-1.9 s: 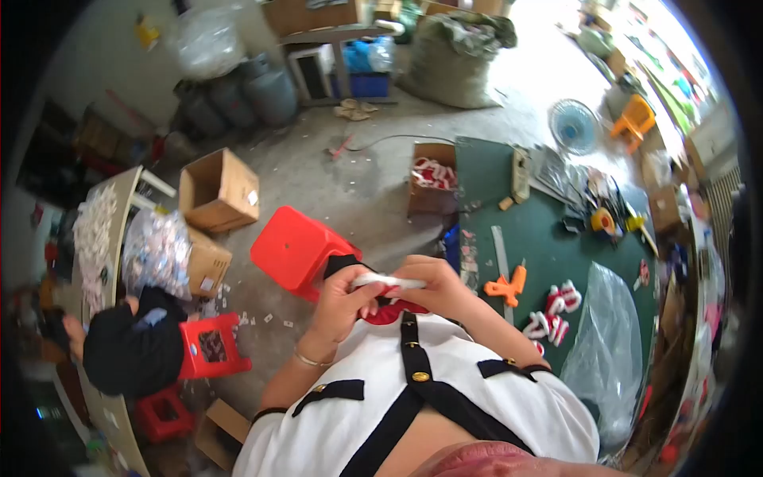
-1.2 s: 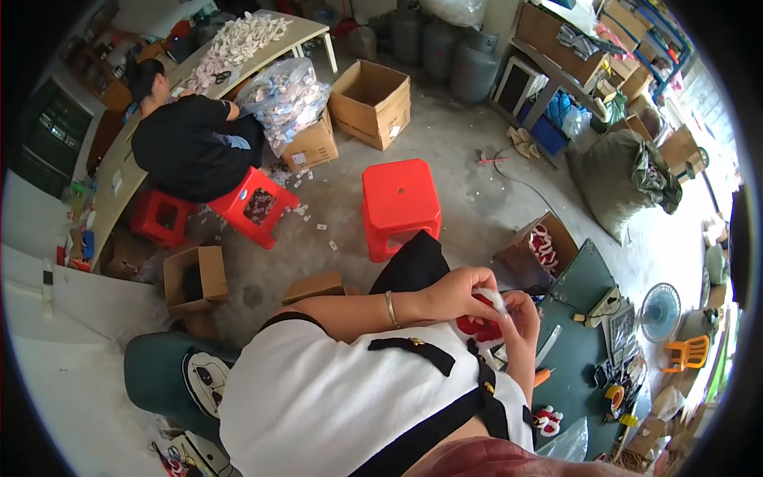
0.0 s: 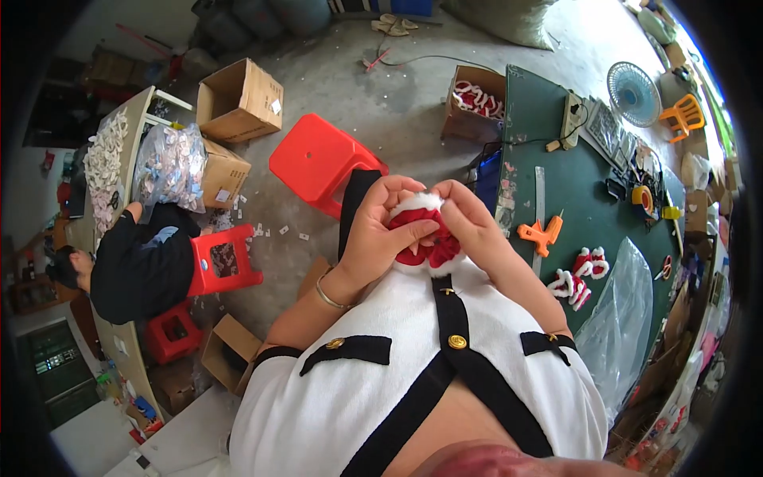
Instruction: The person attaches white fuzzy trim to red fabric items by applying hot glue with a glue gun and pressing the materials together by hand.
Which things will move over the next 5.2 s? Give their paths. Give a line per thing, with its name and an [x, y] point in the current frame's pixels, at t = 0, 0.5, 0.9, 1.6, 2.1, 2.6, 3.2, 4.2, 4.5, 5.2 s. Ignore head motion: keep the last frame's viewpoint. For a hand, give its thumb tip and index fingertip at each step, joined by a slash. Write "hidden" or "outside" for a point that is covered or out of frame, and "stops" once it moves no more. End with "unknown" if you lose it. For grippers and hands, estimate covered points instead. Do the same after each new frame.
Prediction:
red scrunchie with white fuzzy trim: [426, 235] [440, 238] [444, 235] [487, 227] [478, 231] [428, 228] [438, 231] [450, 244] [435, 238] [427, 248]
orange hot glue gun: [544, 235] [544, 235] [544, 235] [559, 236] [547, 234] [547, 238] [582, 204] [527, 212] [518, 255] [507, 257]
left hand: [432, 223]/[422, 190] [428, 224]/[432, 210] [427, 230]/[437, 218] [471, 223]/[461, 217] [471, 225]/[459, 214] [423, 205]/[414, 199] [439, 226]/[419, 185] [445, 241]/[447, 220] [436, 239]/[433, 218] [428, 256]/[430, 234]
right hand: [435, 204]/[433, 200] [463, 209]/[460, 188] [464, 209]/[461, 193] [539, 227]/[537, 227] [540, 225]/[528, 231] [524, 236]/[525, 232] [548, 231]/[540, 206] [491, 243]/[499, 222] [529, 282]/[502, 271] [518, 288]/[500, 275]

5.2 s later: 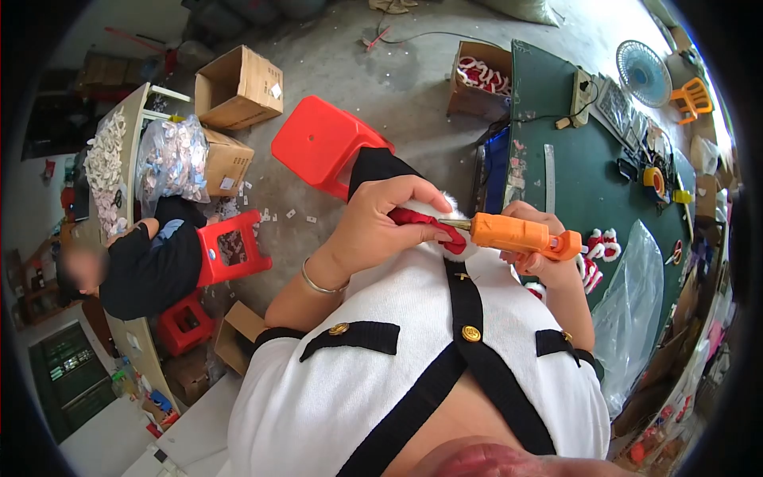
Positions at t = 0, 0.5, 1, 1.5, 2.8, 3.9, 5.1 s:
red scrunchie with white fuzzy trim: [436, 227] [436, 233] [436, 231] [438, 227] [457, 226] [458, 219] [458, 216]
orange hot glue gun: [520, 235] [518, 240] [521, 240] [533, 245] [580, 199] [501, 171] [501, 168]
left hand: [438, 235]/[439, 211] [439, 239]/[438, 217] [437, 239]/[439, 215] [443, 236]/[444, 212] [454, 229]/[452, 187] [461, 201]/[458, 172] [451, 201]/[447, 181]
right hand: [532, 268]/[513, 254] [528, 278]/[513, 257] [522, 275]/[519, 256] [532, 282]/[531, 256] [594, 240]/[549, 216] [465, 209]/[473, 189] [465, 207]/[481, 190]

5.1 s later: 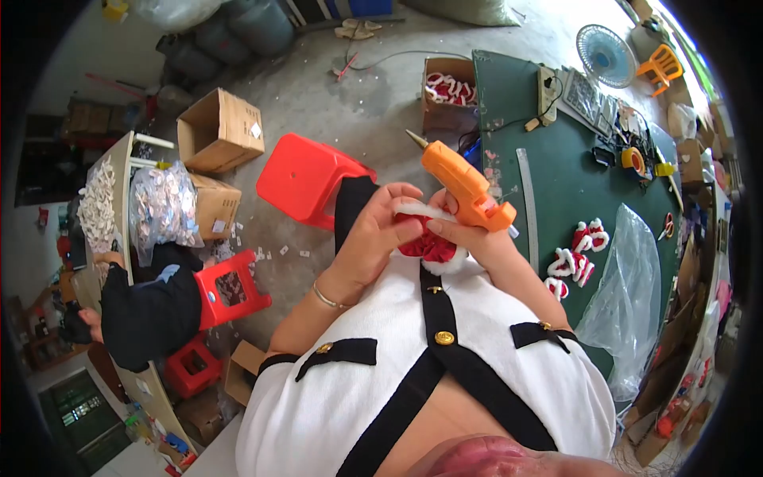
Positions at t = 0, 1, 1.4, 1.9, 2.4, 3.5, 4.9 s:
orange hot glue gun: [463, 185] [609, 265] [583, 251] [618, 237] [523, 177] [492, 187] [482, 184]
red scrunchie with white fuzzy trim: [561, 264] [561, 264] [561, 263] [582, 218] [442, 204] [420, 240] [419, 248]
left hand: [419, 224]/[413, 206] [418, 154]/[416, 149] [392, 164]/[395, 161] [417, 167]/[419, 169] [452, 203]/[445, 180] [426, 231]/[423, 217] [396, 213]/[410, 207]
right hand: [433, 228]/[446, 209] [594, 254]/[596, 255] [574, 257]/[583, 259] [590, 233]/[602, 227] [479, 197]/[495, 173] [464, 221]/[478, 201] [449, 241]/[469, 217]

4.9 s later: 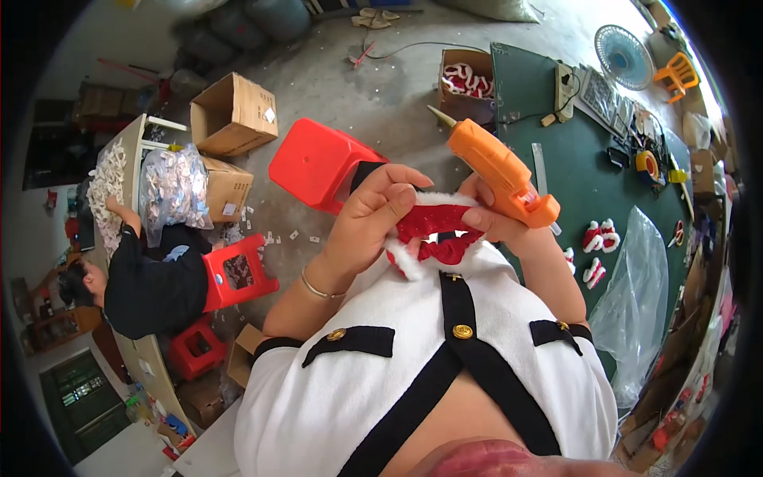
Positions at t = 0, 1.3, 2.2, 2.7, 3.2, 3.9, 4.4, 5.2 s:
orange hot glue gun: [497, 171] [483, 209] [511, 191] [508, 187] [507, 219] [551, 179] [497, 210] [493, 189]
red scrunchie with white fuzzy trim: [432, 233] [441, 249] [440, 231] [438, 238] [436, 239] [437, 236] [435, 222] [433, 227]
left hand: [410, 194]/[424, 189] [434, 235]/[443, 225] [432, 217]/[431, 186] [438, 234]/[429, 186] [437, 239]/[429, 190] [428, 223]/[434, 193] [435, 210]/[435, 181] [443, 229]/[428, 187]
right hand: [463, 227]/[483, 203] [461, 238]/[461, 206] [468, 230]/[495, 219] [467, 234]/[494, 219] [456, 255]/[462, 184] [495, 222]/[506, 186] [451, 226]/[460, 190] [459, 232]/[472, 198]

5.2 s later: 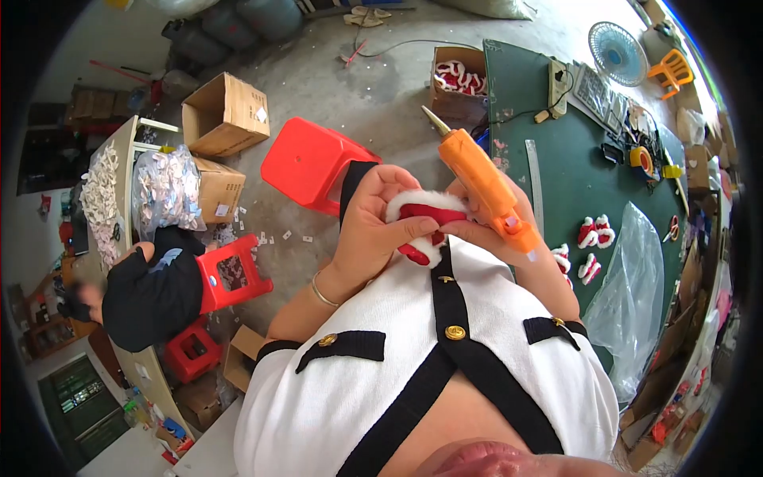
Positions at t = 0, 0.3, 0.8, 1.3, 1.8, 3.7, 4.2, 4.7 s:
orange hot glue gun: [484, 185] [487, 187] [478, 173] [477, 201] [507, 226] [500, 234] [503, 235] [507, 238]
red scrunchie with white fuzzy trim: [424, 224] [427, 236] [421, 238] [422, 236] [401, 220] [401, 229] stops
left hand: [434, 226]/[418, 184] [425, 227]/[411, 192] [428, 237]/[421, 210] [437, 247]/[439, 222] [415, 230]/[406, 201] [418, 236]/[410, 213] [418, 239]/[410, 216] [418, 245]/[409, 220]
right hand: [451, 229]/[463, 194] [455, 241]/[474, 209] [441, 226]/[447, 190] [438, 250]/[451, 206] [500, 254]/[490, 233] [496, 280]/[502, 247] [498, 277]/[503, 243] unknown

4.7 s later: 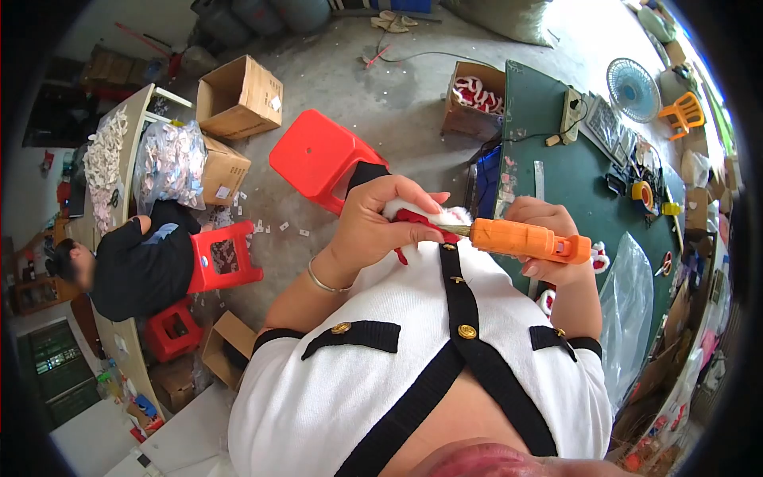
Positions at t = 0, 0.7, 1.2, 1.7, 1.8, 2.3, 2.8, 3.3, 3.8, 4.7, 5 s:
orange hot glue gun: [520, 241] [525, 246] [546, 241] [509, 197] [510, 197] [507, 202] [519, 177] [509, 180] [506, 192] [509, 184] [505, 191]
red scrunchie with white fuzzy trim: [424, 223] [423, 223] [428, 233] [445, 221] [440, 221] [440, 228] [457, 232] [458, 241] stops
left hand: [436, 237]/[432, 211] [435, 236]/[428, 209] [439, 231]/[434, 206] [455, 219]/[444, 189] [452, 216]/[441, 190] [442, 203]/[434, 189] [448, 202]/[446, 189] [465, 204]/[461, 210] [466, 197]/[468, 210] [456, 204]/[464, 201] [456, 212]/[460, 211]

